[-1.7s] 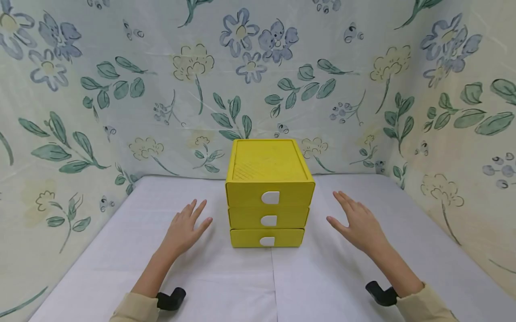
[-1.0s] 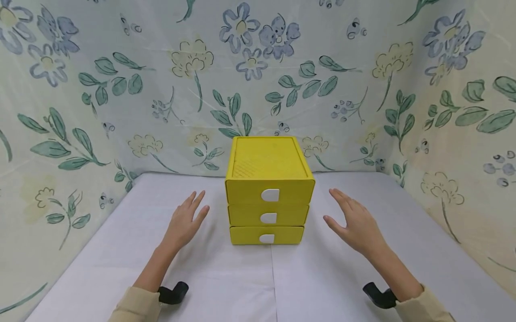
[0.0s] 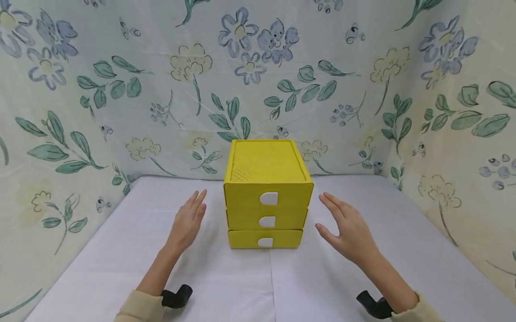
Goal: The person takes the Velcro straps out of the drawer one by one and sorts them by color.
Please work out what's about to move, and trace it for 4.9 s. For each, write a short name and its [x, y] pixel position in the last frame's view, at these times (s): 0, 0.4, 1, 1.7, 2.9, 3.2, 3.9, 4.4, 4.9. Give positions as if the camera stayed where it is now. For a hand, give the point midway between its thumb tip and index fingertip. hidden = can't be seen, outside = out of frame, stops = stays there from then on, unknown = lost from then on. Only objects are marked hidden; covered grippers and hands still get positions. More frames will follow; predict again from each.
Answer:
right hand: [324, 212] [318, 214] [313, 218] [303, 216] [293, 213] [290, 213] [282, 212] [277, 209] [272, 206]

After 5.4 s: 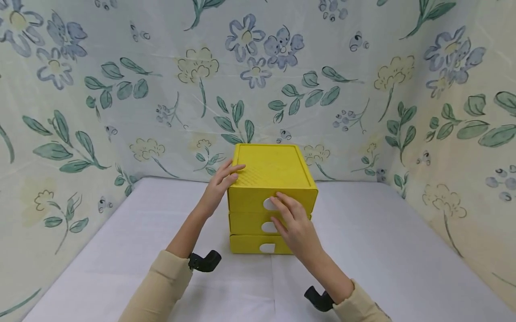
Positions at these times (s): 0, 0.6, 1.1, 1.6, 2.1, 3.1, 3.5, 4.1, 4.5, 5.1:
yellow plastic drawer with white handle: [272, 200] [272, 200] [272, 200] [272, 199] [272, 201] [273, 209] [275, 211] [275, 215] [275, 217] [275, 221]
right hand: [275, 210] [274, 210] [274, 207] [274, 206] [274, 209] [275, 218] [275, 222] [275, 226] [277, 232] [277, 237]

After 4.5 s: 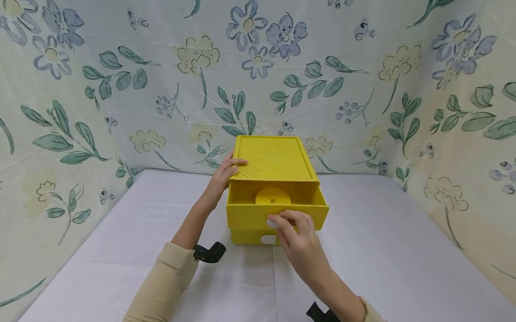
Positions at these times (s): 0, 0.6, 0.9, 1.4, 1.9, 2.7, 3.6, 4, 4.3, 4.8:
right hand: [278, 225] [278, 231] [278, 232] [277, 234] [277, 237] [276, 241] [272, 215] [267, 204] [263, 197] [261, 190]

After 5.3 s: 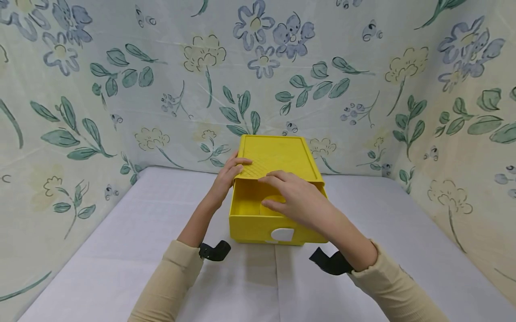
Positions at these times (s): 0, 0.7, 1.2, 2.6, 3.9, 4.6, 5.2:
yellow Velcro strap roll: [272, 205] [272, 205] [272, 205] [274, 210] [277, 202] [279, 200] [286, 198]
right hand: [266, 193] [268, 200] [268, 207] [268, 219] [272, 198] [273, 197] [281, 194]

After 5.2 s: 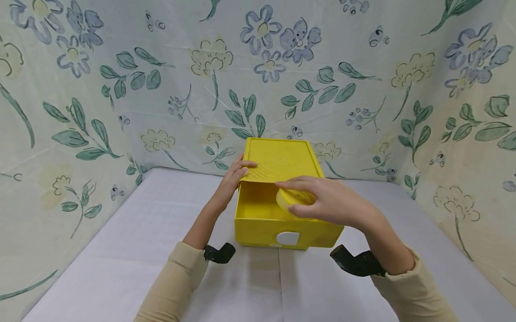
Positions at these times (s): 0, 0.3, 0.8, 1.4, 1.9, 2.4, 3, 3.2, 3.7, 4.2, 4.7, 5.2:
yellow Velcro strap roll: [296, 199] [302, 202] [314, 204] [329, 209] [341, 210] [357, 213] [367, 221] [366, 226] [362, 231] [357, 237] [354, 239] [353, 242]
right hand: [287, 197] [291, 199] [303, 200] [316, 204] [329, 205] [348, 208] [357, 214] [356, 216] [352, 223] [351, 232] [350, 235] [350, 239]

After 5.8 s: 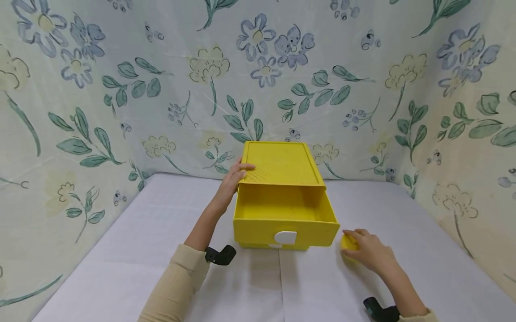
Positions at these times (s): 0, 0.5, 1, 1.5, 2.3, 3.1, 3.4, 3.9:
right hand: [348, 244] [349, 246] [346, 247] [345, 248] [344, 232] [341, 224] [325, 239] [306, 248]

